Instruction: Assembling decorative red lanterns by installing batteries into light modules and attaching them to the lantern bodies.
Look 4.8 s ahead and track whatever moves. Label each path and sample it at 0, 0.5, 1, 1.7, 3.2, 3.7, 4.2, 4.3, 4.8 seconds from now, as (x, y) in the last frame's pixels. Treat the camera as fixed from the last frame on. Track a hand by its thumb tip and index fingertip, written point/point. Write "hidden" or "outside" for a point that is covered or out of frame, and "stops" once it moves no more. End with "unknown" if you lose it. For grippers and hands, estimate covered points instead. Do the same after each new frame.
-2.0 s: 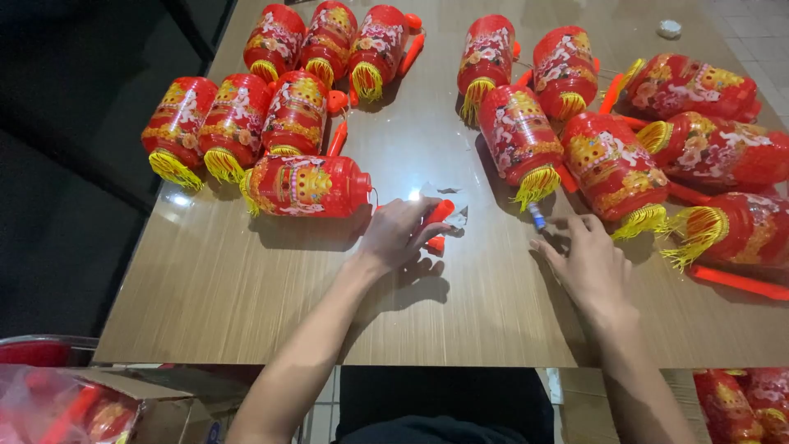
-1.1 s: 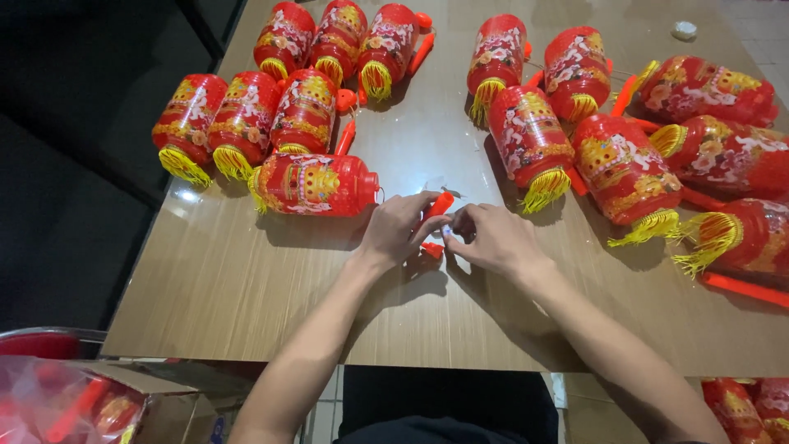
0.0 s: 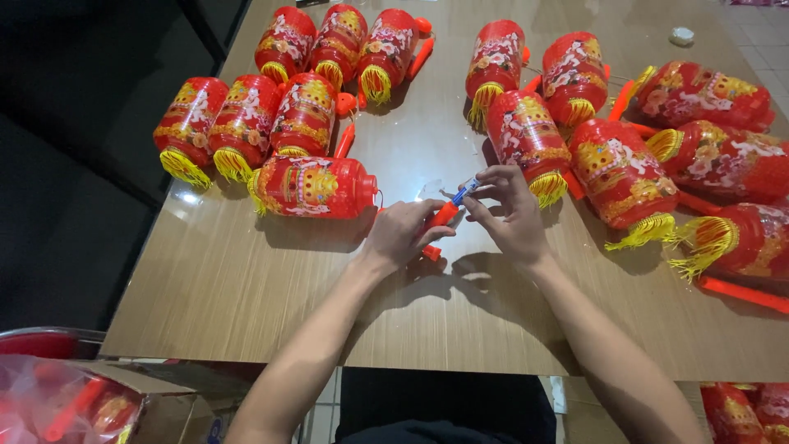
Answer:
orange-red handle tube: (443, 216) (436, 206) (442, 212) (485, 184) (467, 206) (470, 205) (468, 209) (467, 211) (460, 212)
orange-red handle cap on wire: (432, 253) (432, 253) (432, 253) (433, 250) (433, 202) (435, 200) (436, 207) stops
blue and white battery: (465, 191) (468, 193) (458, 209) (500, 152) hidden hidden hidden hidden hidden
left hand: (450, 226)/(442, 207) (440, 215)/(449, 205) (448, 220)/(456, 202) (438, 246)/(441, 221) (430, 209)/(438, 193) (436, 209)/(443, 191) (437, 215)/(443, 196) stops
right hand: (465, 203)/(480, 176) (470, 202)/(486, 180) (464, 213)/(474, 176) (481, 190)/(506, 144) (472, 215)/(459, 198) (469, 215)/(459, 199) (464, 214)/(462, 198) (463, 212)/(461, 199) (462, 212)/(468, 211)

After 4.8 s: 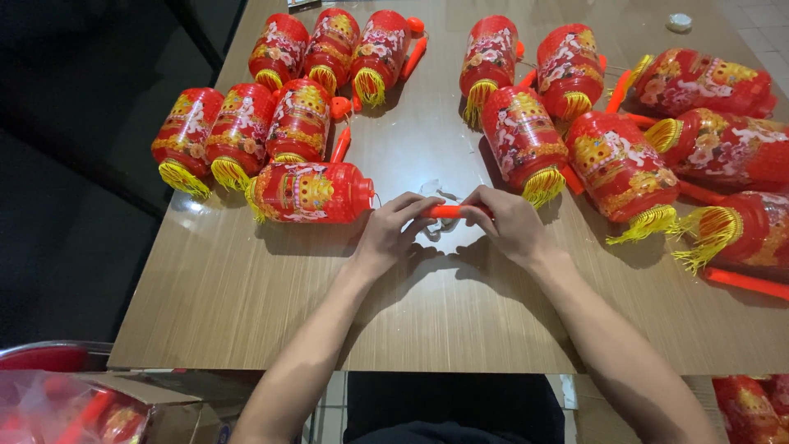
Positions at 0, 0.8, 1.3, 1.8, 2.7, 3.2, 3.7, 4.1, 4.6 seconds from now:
red lantern with yellow tassel: (311, 192) (311, 192) (311, 192) (311, 192) (311, 192) (311, 192) (311, 192) (311, 192) (331, 196)
orange-red handle cap on wire: (430, 211) (428, 209) (430, 210) (429, 206) (431, 209) (429, 209) (432, 215) (438, 221) (444, 195)
left hand: (432, 217)/(440, 200) (434, 216)/(440, 197) (437, 218)/(442, 200) (434, 214)/(438, 196) (435, 215)/(437, 197) (434, 216)/(438, 199) (433, 221)/(436, 206) (439, 227)/(442, 211) (357, 233)/(341, 156)
right hand: (459, 212)/(465, 210) (458, 219)/(455, 201) (457, 207)/(452, 200) (449, 225)/(453, 195) (459, 214)/(461, 206) (458, 213)/(456, 209) (458, 223)/(451, 217) (455, 230)/(450, 229) (469, 210)/(469, 213)

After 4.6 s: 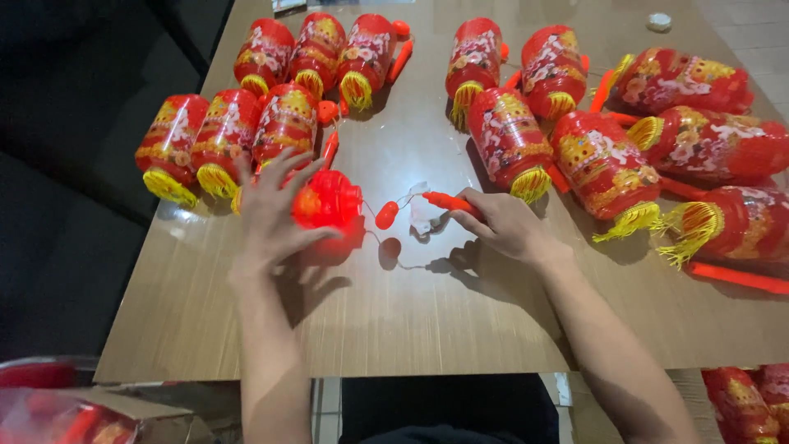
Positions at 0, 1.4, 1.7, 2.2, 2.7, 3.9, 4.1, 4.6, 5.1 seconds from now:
red lantern with yellow tassel: (318, 201) (381, 189) stops
orange-red handle tube: (456, 205) (467, 174) stops
orange-red handle cap on wire: (432, 197) (459, 160) (457, 160) (455, 162) stops
left hand: (345, 237)/(326, 161) (358, 174)/(361, 163) (360, 172)/(363, 165) (360, 173)/(363, 165) (358, 173)/(362, 165) (346, 174)/(360, 153) (342, 171)/(361, 157) (345, 171)/(364, 160) (345, 170)/(368, 161)
right hand: (456, 212)/(457, 214) (473, 181)/(459, 194) (471, 182)/(459, 199) stops

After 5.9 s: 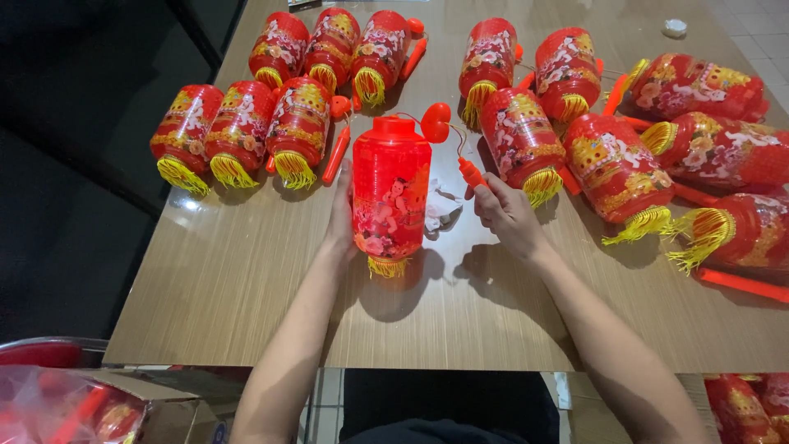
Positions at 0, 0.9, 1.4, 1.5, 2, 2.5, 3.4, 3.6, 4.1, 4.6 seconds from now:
red lantern with yellow tassel: (391, 191) (390, 191) (391, 190) (390, 191) (388, 190) (344, 200) (332, 208) stops
orange-red handle tube: (475, 176) (474, 177) (474, 177) (475, 177) (478, 176) (478, 207) (463, 213) (463, 211) (472, 215) (463, 207)
orange-red handle cap on wire: (464, 164) (465, 164) (463, 163) (464, 163) (467, 163) (445, 206) (434, 214) (433, 212) (437, 216) (428, 207)
left hand: (342, 154)/(384, 162) (340, 154)/(386, 164) (340, 154)/(386, 163) (340, 154)/(385, 163) (343, 152)/(389, 157) (361, 224)/(345, 172) (444, 223)/(428, 213) (441, 222)/(428, 211) (450, 229)/(434, 216) (440, 220)/(426, 207)
right hand: (480, 183)/(470, 201) (480, 182)/(470, 200) (480, 182)/(470, 201) (480, 182)/(471, 204) (480, 185)/(471, 200) (483, 215)/(477, 193) (453, 221)/(457, 204) (451, 220)/(456, 202) (464, 217)/(465, 203) (459, 215)/(464, 204)

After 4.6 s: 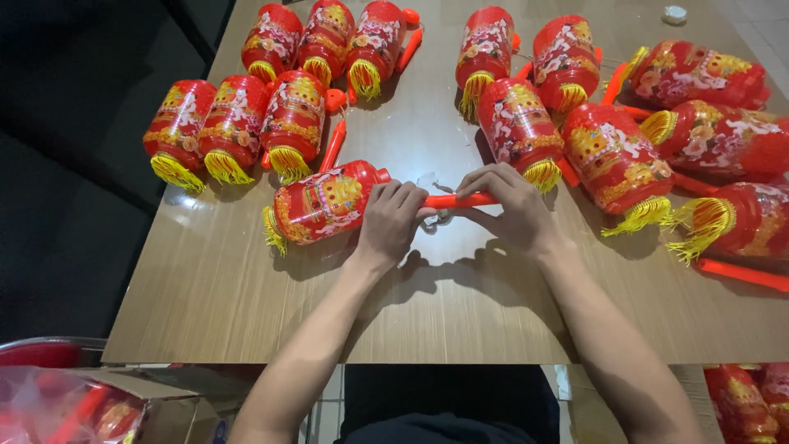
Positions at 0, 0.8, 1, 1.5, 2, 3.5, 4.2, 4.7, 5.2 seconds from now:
orange-red handle tube: (461, 200) (459, 203) (460, 203) (471, 201) (452, 194) (425, 193) stops
orange-red handle cap on wire: (425, 201) (428, 203) (428, 203) (427, 204) (437, 248) stops
blue and white battery: hidden hidden hidden (445, 201) hidden (476, 250) (475, 248) (475, 248) (469, 248)
blue and white battery: hidden hidden hidden hidden hidden hidden (503, 215) (496, 240) (478, 240)
left hand: (438, 214)/(423, 201) (441, 216)/(425, 202) (441, 215)/(426, 202) (435, 216)/(422, 207) (443, 230)/(438, 181) (422, 197)/(413, 181) stops
right hand: (457, 208)/(461, 197) (450, 210)/(455, 195) (453, 212)/(461, 190) (464, 200)/(469, 196) (456, 195)/(479, 177) (471, 275)/(463, 237) (489, 231)/(485, 219) (490, 247)/(485, 225) (466, 269)/(465, 232)

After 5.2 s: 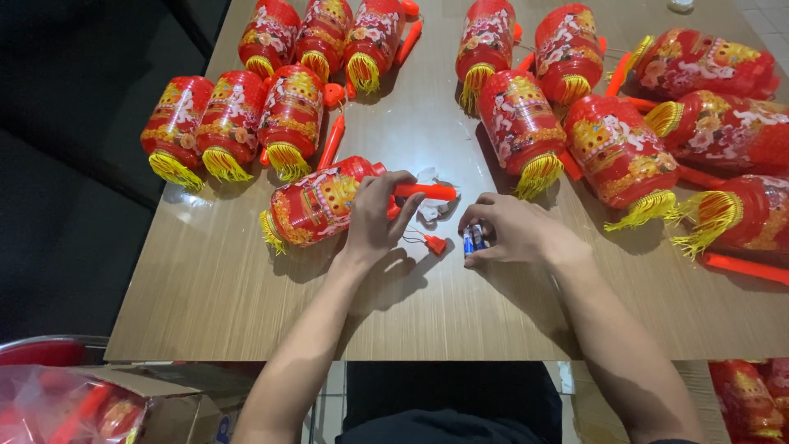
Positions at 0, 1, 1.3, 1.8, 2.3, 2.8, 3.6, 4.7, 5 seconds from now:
orange-red handle tube: (425, 191) (462, 193) (512, 173) (483, 185) (474, 203) (469, 203) (464, 202) (456, 198) (452, 197)
orange-red handle cap on wire: (435, 245) (435, 245) (433, 244) (441, 217) (433, 202) (435, 202) (431, 199) (422, 196) (420, 196)
left hand: (423, 195)/(413, 179) (451, 239)/(448, 193) (423, 260)/(433, 229) (437, 224)/(442, 212) (434, 213)/(436, 193) (432, 207)/(438, 192) (434, 208)/(436, 192) (430, 204)/(433, 186) (431, 203)/(432, 186)
right hand: (466, 266)/(465, 228) (477, 181)/(480, 162) (529, 154)/(513, 132) (465, 191)/(473, 165) (462, 212)/(458, 195) (456, 211)/(453, 196) (452, 209)/(451, 193) (459, 199)/(461, 199) (467, 190)/(466, 197)

